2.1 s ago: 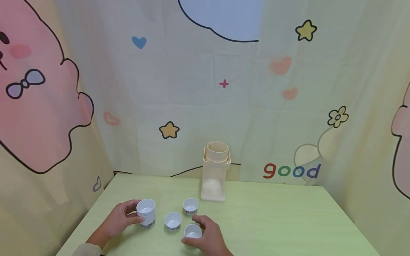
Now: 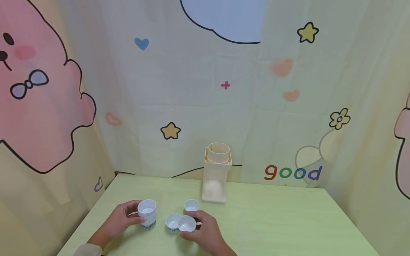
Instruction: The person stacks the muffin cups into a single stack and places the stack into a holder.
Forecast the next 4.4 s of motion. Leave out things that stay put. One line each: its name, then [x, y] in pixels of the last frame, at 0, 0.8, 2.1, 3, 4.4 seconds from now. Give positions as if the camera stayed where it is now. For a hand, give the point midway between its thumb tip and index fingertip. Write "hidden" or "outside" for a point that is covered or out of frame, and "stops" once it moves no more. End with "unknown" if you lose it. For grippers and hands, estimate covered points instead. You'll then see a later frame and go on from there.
white patterned muffin cup: [187, 225] [173, 212] [147, 203] [147, 209] hidden
right hand: [187, 217] [175, 204] [151, 195] [151, 200] [170, 207]

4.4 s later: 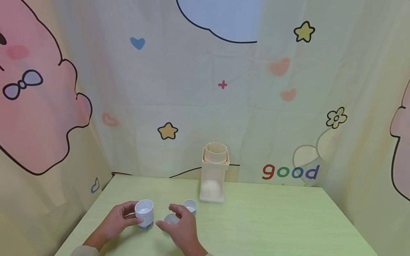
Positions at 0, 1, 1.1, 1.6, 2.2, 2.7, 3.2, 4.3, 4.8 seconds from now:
white patterned muffin cup: [171, 222] [169, 225] [169, 225] [168, 225] [168, 227] [169, 225] [167, 217] [152, 196] [146, 199]
right hand: [168, 208] [172, 216] [173, 217] [172, 218] [172, 218] [173, 217] [171, 209] [158, 188] [151, 192]

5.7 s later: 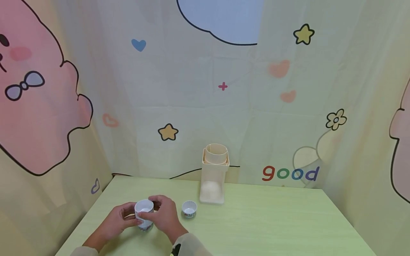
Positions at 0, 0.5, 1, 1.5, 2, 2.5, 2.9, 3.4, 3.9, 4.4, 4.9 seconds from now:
white patterned muffin cup: [189, 209] [189, 209] [189, 209] [189, 209] [189, 209] [189, 209] [188, 209] [187, 208] [180, 204] [164, 201] [153, 200]
right hand: [150, 201] [150, 202] [153, 202] [174, 195] [189, 199] [192, 202] [192, 203] [190, 202] [183, 199] [169, 195] [159, 193]

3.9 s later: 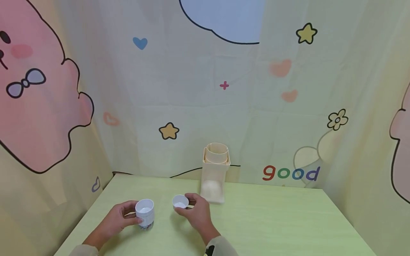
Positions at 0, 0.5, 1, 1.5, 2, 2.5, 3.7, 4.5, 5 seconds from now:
stack of white muffin cups: [145, 214] [146, 214] [146, 215] [145, 216] [145, 217] [146, 216] [145, 215] [152, 212] [168, 208]
white patterned muffin cup: [181, 203] [165, 200] [154, 199] [148, 199] [145, 202] [145, 207] hidden hidden hidden
left hand: [150, 206] [150, 206] [150, 205] [150, 205] [150, 205] [150, 205] [150, 203] [157, 198] [172, 195]
right hand: [183, 198] [169, 194] [160, 192] [153, 192] [150, 195] [151, 200] [153, 200] [160, 198] [175, 194]

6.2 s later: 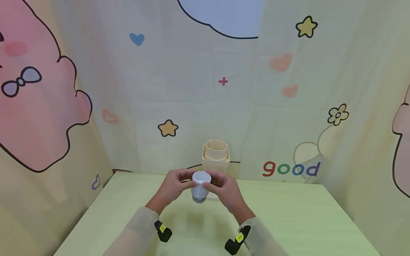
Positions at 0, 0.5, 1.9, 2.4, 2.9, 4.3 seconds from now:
stack of white muffin cups: [201, 187] [207, 175] [222, 134] [219, 135] [219, 140] [216, 144]
left hand: [202, 174] [207, 163] [220, 126] [220, 128] [218, 136] [215, 142]
right hand: [205, 174] [211, 164] [226, 126] [224, 128] [222, 136] [221, 142]

